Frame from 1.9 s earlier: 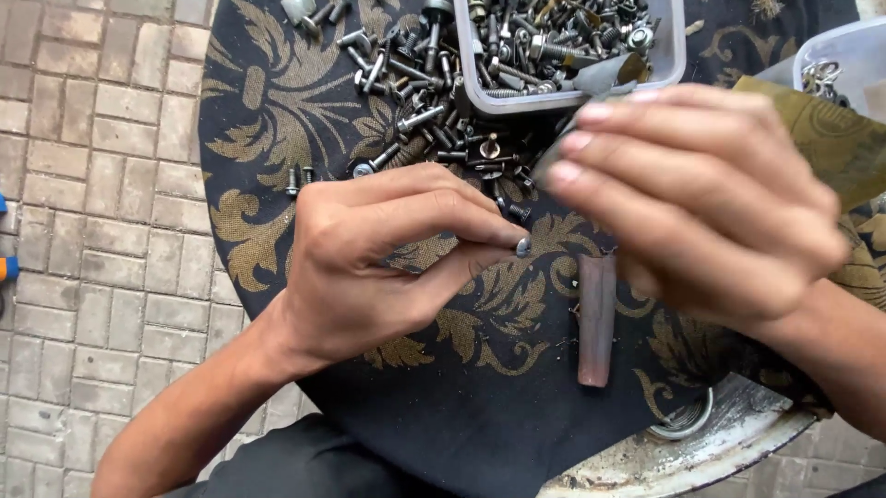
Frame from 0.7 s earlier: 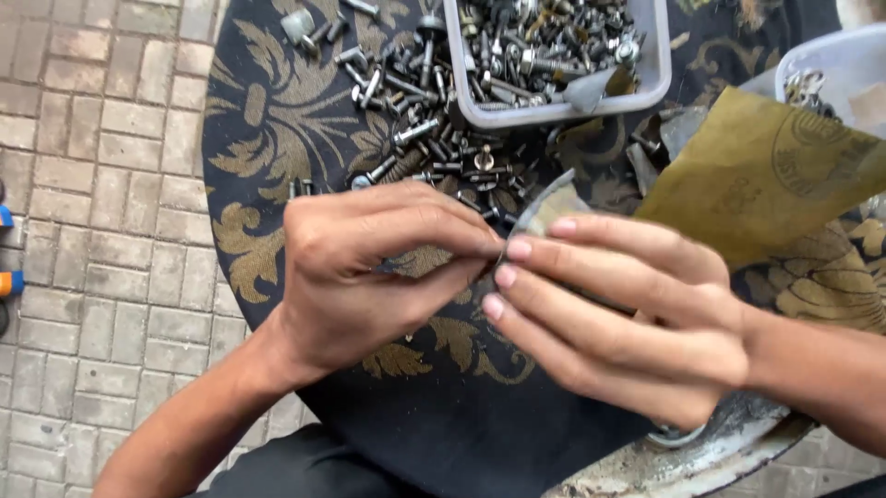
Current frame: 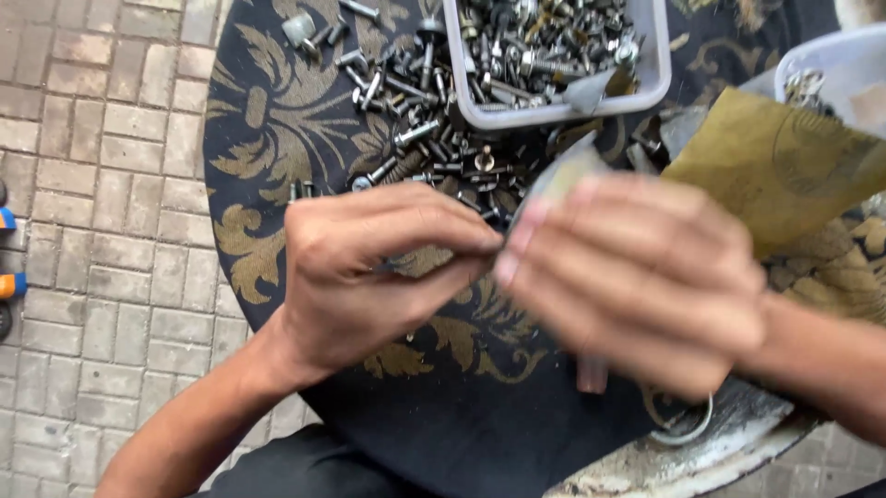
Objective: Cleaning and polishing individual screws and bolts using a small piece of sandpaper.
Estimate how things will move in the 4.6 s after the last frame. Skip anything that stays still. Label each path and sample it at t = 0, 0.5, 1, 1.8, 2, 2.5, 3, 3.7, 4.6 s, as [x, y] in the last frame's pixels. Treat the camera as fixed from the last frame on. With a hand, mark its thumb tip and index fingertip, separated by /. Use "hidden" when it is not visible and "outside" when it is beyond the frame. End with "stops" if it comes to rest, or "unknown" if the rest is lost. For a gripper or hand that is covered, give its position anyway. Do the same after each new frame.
small worn piece of sandpaper: [556, 183] [559, 187] [562, 186] [580, 168] [560, 199] [576, 179] [557, 222] [547, 217] [526, 204]
left hand: [500, 249]/[496, 245] [490, 243]/[493, 247] [497, 249]/[501, 249] [516, 259]/[518, 246] [507, 254]/[507, 243] [511, 259]/[512, 251] [508, 259]/[497, 260] [509, 271]/[495, 272] [504, 254]/[495, 255]
right hand: [500, 275]/[501, 268] [488, 280]/[497, 271] [504, 298]/[498, 280] [555, 273]/[537, 237] [528, 299]/[502, 284] [554, 316]/[522, 252] [516, 321]/[491, 309] [506, 313]/[501, 296] [525, 253]/[512, 227]

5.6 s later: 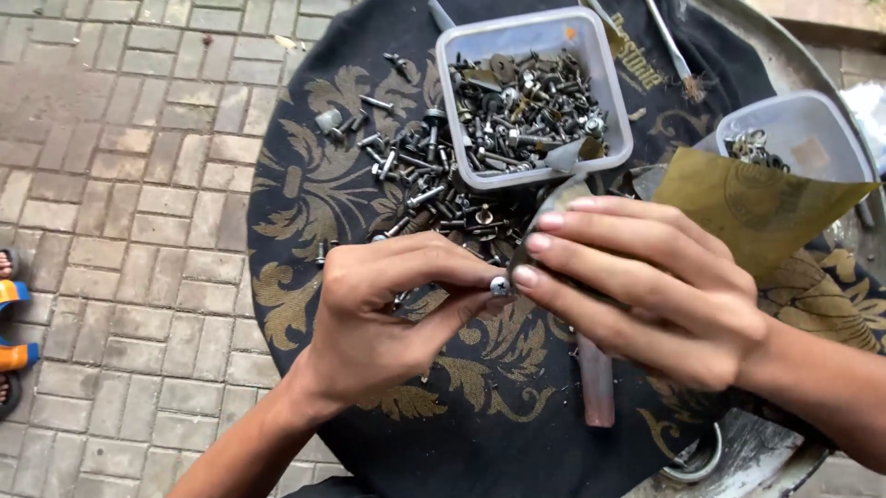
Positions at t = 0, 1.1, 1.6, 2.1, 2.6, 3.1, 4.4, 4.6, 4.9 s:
small silver Phillips-head screw: [500, 286] hidden hidden [505, 290] hidden hidden [482, 243] [496, 252] [494, 250]
small worn piece of sandpaper: [556, 214] [544, 246] [552, 240] [544, 253] [547, 238] [548, 241] [537, 276] [537, 263] [578, 246]
left hand: [506, 293]/[504, 281] [493, 292]/[502, 290] [499, 294]/[501, 294] [493, 295]/[499, 290] [499, 300]/[490, 297] [497, 287]/[496, 293] [489, 246]/[477, 234] [495, 250]/[499, 244] [496, 248]/[491, 247]
right hand: [539, 295]/[517, 273] [507, 326]/[497, 322] [525, 315]/[506, 308] [507, 351]/[492, 339] [527, 345]/[499, 313] [503, 332]/[496, 323] [540, 331]/[522, 243] [531, 298]/[519, 236] [563, 247]/[553, 218]

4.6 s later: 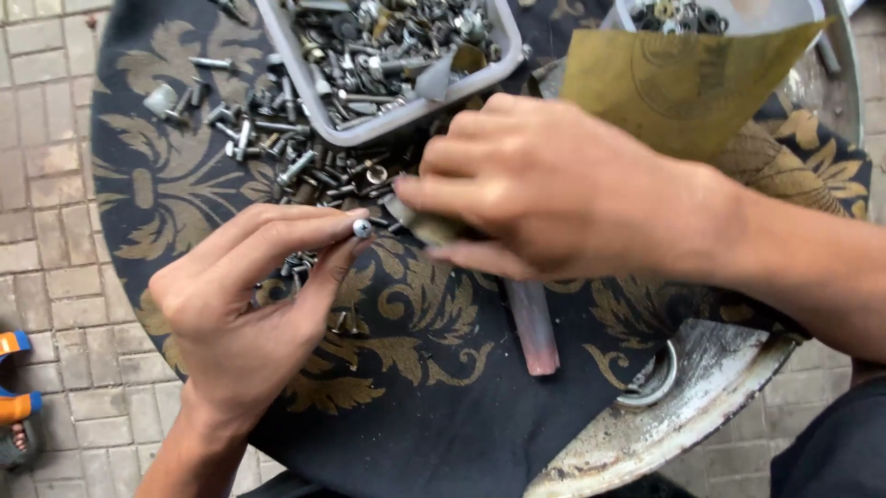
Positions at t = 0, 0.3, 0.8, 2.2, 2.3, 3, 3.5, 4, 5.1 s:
small silver Phillips-head screw: [361, 228] [355, 228] [358, 236] [293, 237] [291, 240] [324, 257] [321, 248] hidden hidden
small worn piece of sandpaper: [432, 221] [450, 200] [424, 266] [398, 280] [407, 284] [430, 175] [432, 200] [351, 375] [379, 380]
left hand: [362, 225]/[359, 220] [358, 225]/[349, 227] [362, 240]/[350, 224] [306, 254]/[274, 233] [306, 256]/[273, 235] [334, 275]/[311, 249] [327, 260]/[297, 245] [326, 299]/[314, 288] [341, 300]/[330, 295]
right hand: [433, 262]/[403, 195] [433, 206]/[409, 174] [398, 244]/[412, 223] [402, 287]/[395, 257] [412, 284]/[404, 263] [409, 209]/[396, 148] [396, 205]/[366, 173] [388, 459]/[335, 337] [353, 340]/[340, 315]

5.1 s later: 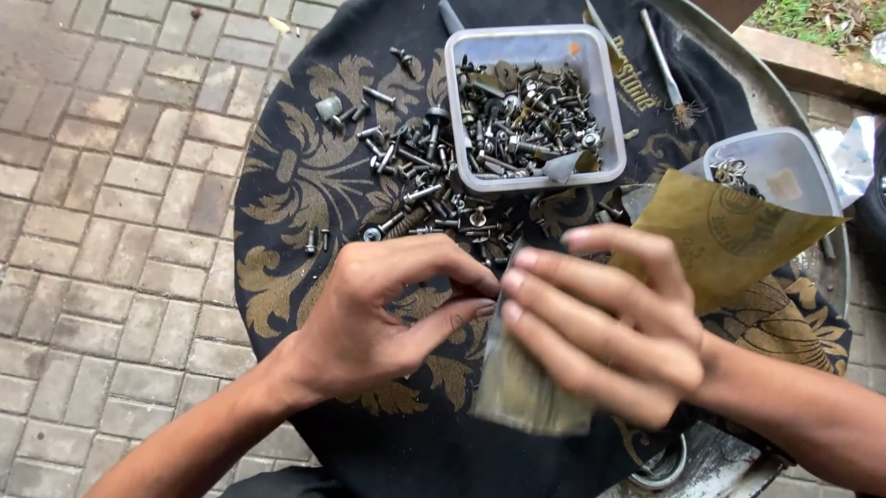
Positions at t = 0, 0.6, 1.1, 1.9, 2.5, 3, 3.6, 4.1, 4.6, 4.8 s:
small worn piece of sandpaper: [529, 367] [520, 387] [522, 377] [512, 387] [521, 375] [519, 383] [516, 392] [528, 388] [538, 380] [531, 388]
right hand: [517, 330]/[505, 310] [503, 362]/[493, 346] [497, 347]/[498, 334] [493, 343]/[490, 338] [511, 331]/[502, 319] [501, 342]/[498, 326] [498, 352]/[494, 333] [518, 358]/[500, 334] [521, 343]/[510, 319] [514, 358]/[504, 330]

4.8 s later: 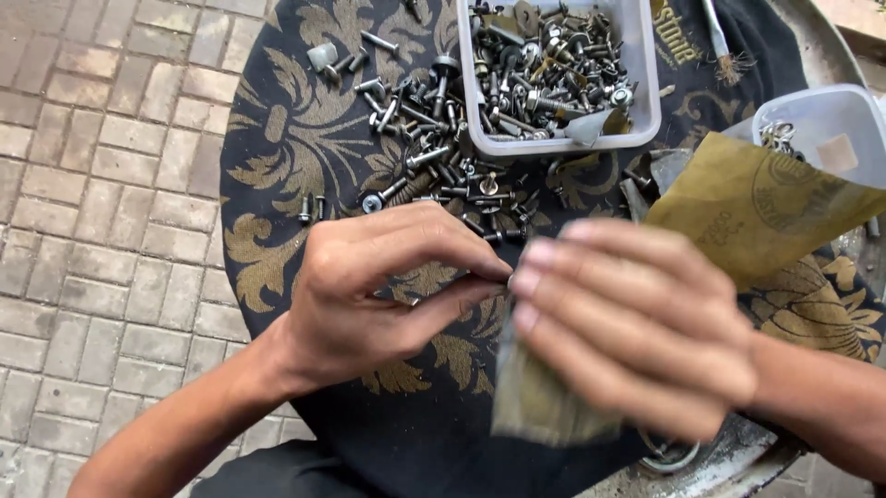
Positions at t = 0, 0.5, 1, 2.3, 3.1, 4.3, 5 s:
small worn piece of sandpaper: [545, 380] [549, 367] [540, 371] [527, 350] [517, 352] stops
left hand: [503, 281]/[498, 273] [507, 283]/[497, 275] [504, 279]/[498, 275] [488, 259]/[493, 254] [487, 255]/[488, 258] [494, 267]/[492, 267] [495, 263]/[492, 267]
right hand: [527, 345]/[516, 313] [542, 331]/[521, 295] [538, 330]/[522, 303] [554, 328]/[510, 282] [539, 351]/[497, 283] [540, 368]/[488, 306] [550, 388]/[491, 305]

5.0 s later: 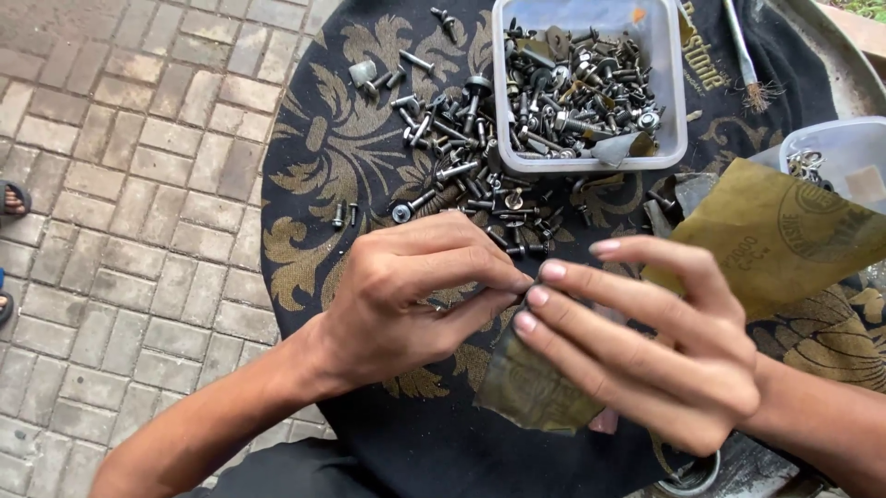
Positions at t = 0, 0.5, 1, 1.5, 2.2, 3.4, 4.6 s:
small worn piece of sandpaper: [540, 371] [553, 353] [569, 378] [570, 361] [547, 356] [540, 356] [554, 376]
left hand: [525, 283]/[523, 286] [525, 287]/[525, 290] [528, 281]/[527, 285] [530, 281]/[530, 277] [531, 272]/[526, 271] [527, 275]/[532, 263] [538, 299]/[534, 295]
right hand: [578, 407]/[520, 323] [579, 420]/[529, 304] [605, 396]/[529, 326] [602, 396]/[537, 305] [553, 303]/[533, 306] [546, 321]/[517, 319] [559, 326]/[537, 317]

